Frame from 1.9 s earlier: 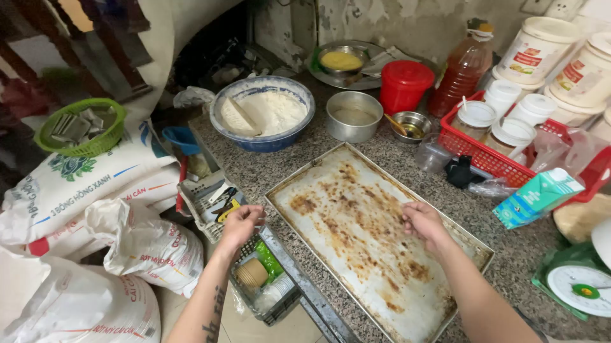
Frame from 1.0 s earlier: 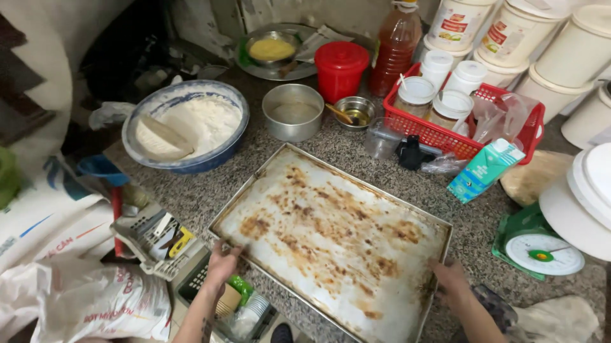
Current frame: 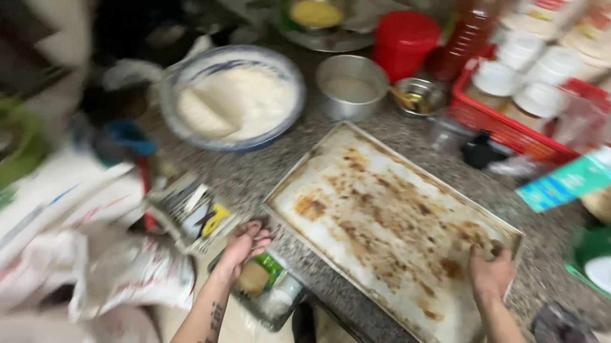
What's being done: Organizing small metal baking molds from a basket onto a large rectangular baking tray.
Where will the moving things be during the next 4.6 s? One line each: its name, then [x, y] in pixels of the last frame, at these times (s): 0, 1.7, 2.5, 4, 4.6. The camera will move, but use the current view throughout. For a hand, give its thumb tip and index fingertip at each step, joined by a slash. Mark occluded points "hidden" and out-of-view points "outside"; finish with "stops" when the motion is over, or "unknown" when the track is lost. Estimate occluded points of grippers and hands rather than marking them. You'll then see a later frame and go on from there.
large stained baking tray: [391, 233] outside outside outside [352, 218]
green plastic basket: [14, 141] [14, 141] [14, 141] [72, 154] [218, 171]
left hand: [255, 227]/[260, 224] [241, 243]/[254, 251] [25, 221]/[41, 217] [39, 198]/[48, 196] [182, 208]/[190, 209]
right hand: [477, 247]/[494, 245] [215, 235]/[227, 211] [268, 160]/[269, 172] [273, 181]/[287, 180] [336, 256]/[351, 242]

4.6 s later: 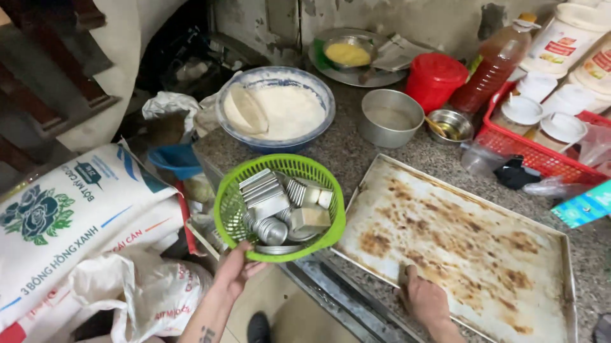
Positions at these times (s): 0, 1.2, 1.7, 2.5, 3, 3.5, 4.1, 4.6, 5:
large stained baking tray: [456, 248] [462, 248] [462, 248] [462, 248] [462, 248] [436, 255] [446, 261] [462, 258] [462, 258]
green plastic basket: [279, 208] [301, 213] stops
stack of rectangular metal molds: [264, 193] [291, 169] [283, 175] [294, 198] [294, 198] [294, 198] [294, 198] [294, 198] hidden
stack of small round metal molds: [271, 230] [271, 230] [292, 221] [309, 207] [453, 220] outside outside outside outside
left hand: [249, 247]/[254, 248] [289, 166]/[276, 155] [296, 225]/[274, 199] [300, 200]/[304, 195] [440, 202]/[427, 212] [484, 327]/[491, 322] [476, 335]/[483, 326] outside [607, 269]/[610, 270]
right hand: [398, 290]/[413, 275] [301, 188]/[297, 182] [295, 179]/[289, 175] [327, 191]/[321, 173] [444, 232]/[459, 195] outside outside outside outside

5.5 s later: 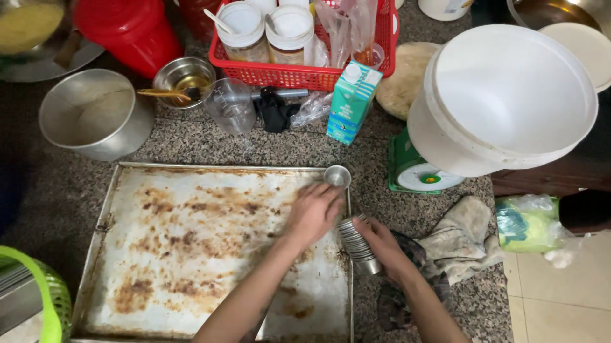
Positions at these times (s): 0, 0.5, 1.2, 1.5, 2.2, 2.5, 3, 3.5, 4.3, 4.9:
stack of small round metal molds: [359, 245] [347, 244] [332, 245] [324, 241] [301, 252] [308, 244] [290, 237] [275, 239] [279, 245] [251, 253]
small round metal mold: hidden [305, 194] [306, 178] stops
small round metal mold: hidden hidden hidden hidden [267, 191] [276, 176] stops
left hand: [338, 202]/[341, 201] [306, 214]/[309, 211] [305, 192]/[310, 189] [306, 210]/[311, 202] [267, 206]/[269, 210] [270, 189]/[273, 188] [270, 224]/[278, 224] [247, 194]/[252, 193] [237, 191]/[249, 180] [214, 230]/[220, 228]
right hand: [347, 219]/[353, 219] [334, 226]/[342, 221] [321, 216]/[329, 218] [307, 216]/[323, 217] [272, 225]/[299, 222] [300, 220]/[300, 225] [263, 214]/[283, 215] [256, 209]/[275, 213] [278, 221]/[271, 225] [235, 230]/[249, 230]

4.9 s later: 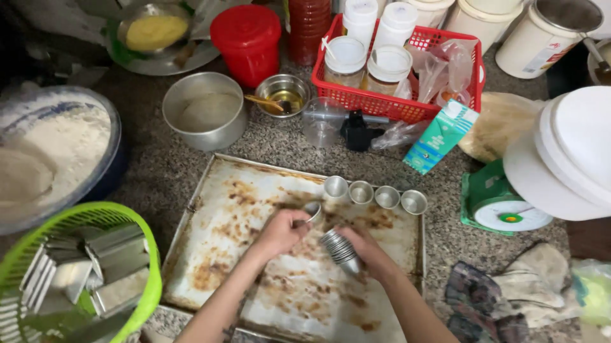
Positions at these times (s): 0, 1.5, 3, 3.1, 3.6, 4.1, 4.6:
stack of small round metal molds: [341, 252] [310, 225] [295, 224] [294, 223] [298, 222] [283, 220] [288, 218]
small round metal mold: [311, 212] [312, 179] stops
small round metal mold: hidden hidden [273, 199] [256, 176] [258, 166] stops
left hand: [308, 224]/[313, 223] [294, 216]/[298, 214] [269, 209]/[271, 206] [262, 195]/[264, 193] [249, 180]/[261, 170] [267, 221]/[273, 221] [234, 174]/[235, 176]
right hand: [334, 226]/[336, 231] [291, 204]/[307, 205] [274, 207]/[286, 212] [279, 198]/[292, 208] [298, 202]/[293, 206] [270, 213]/[280, 213] [288, 198]/[287, 201]

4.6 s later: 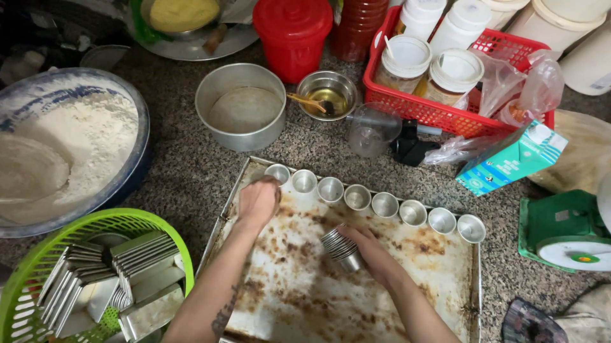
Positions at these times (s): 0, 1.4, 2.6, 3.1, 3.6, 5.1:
stack of small round metal molds: [342, 250] [325, 254] [333, 258] [330, 259] [333, 256] outside
small round metal mold: hidden [243, 173] [253, 166] stops
left hand: [272, 188]/[273, 190] [243, 188]/[246, 189] [254, 182]/[248, 183] [254, 183]/[248, 184] [258, 188]/[260, 174] [480, 283]/[482, 277]
right hand: [345, 228]/[338, 227] [320, 235]/[314, 223] [329, 238]/[321, 226] [328, 238]/[317, 229] [334, 237]/[325, 234] [579, 330]/[538, 308]

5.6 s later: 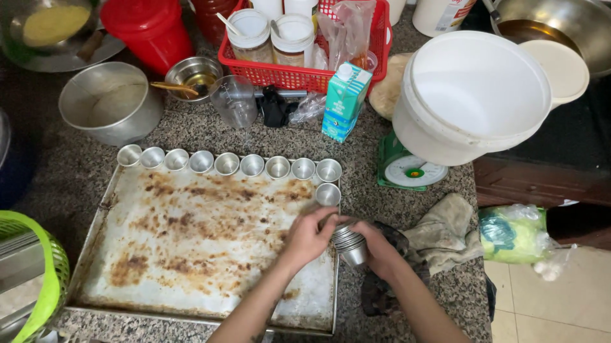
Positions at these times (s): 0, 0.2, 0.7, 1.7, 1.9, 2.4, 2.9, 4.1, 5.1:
stack of small round metal molds: [350, 244] [348, 253] [360, 252] [358, 280] [370, 281] [359, 299] [346, 315] outside [343, 313]
small round metal mold: hidden hidden hidden hidden hidden hidden [310, 299] [325, 310] [325, 310]
left hand: [332, 223]/[337, 214] [329, 252]/[338, 251] [321, 240]/[323, 241] [323, 281]/[324, 280] [321, 273]/[323, 273] [337, 294]/[344, 279] [313, 319]/[314, 317] outside outside/[312, 320]
right hand: [350, 227]/[338, 220] [337, 237]/[331, 228] [359, 231]/[347, 229] [350, 268]/[346, 255] [362, 254]/[361, 251] [356, 283]/[345, 269] [339, 302]/[337, 282] [333, 337]/[326, 305] [336, 308]/[325, 287]

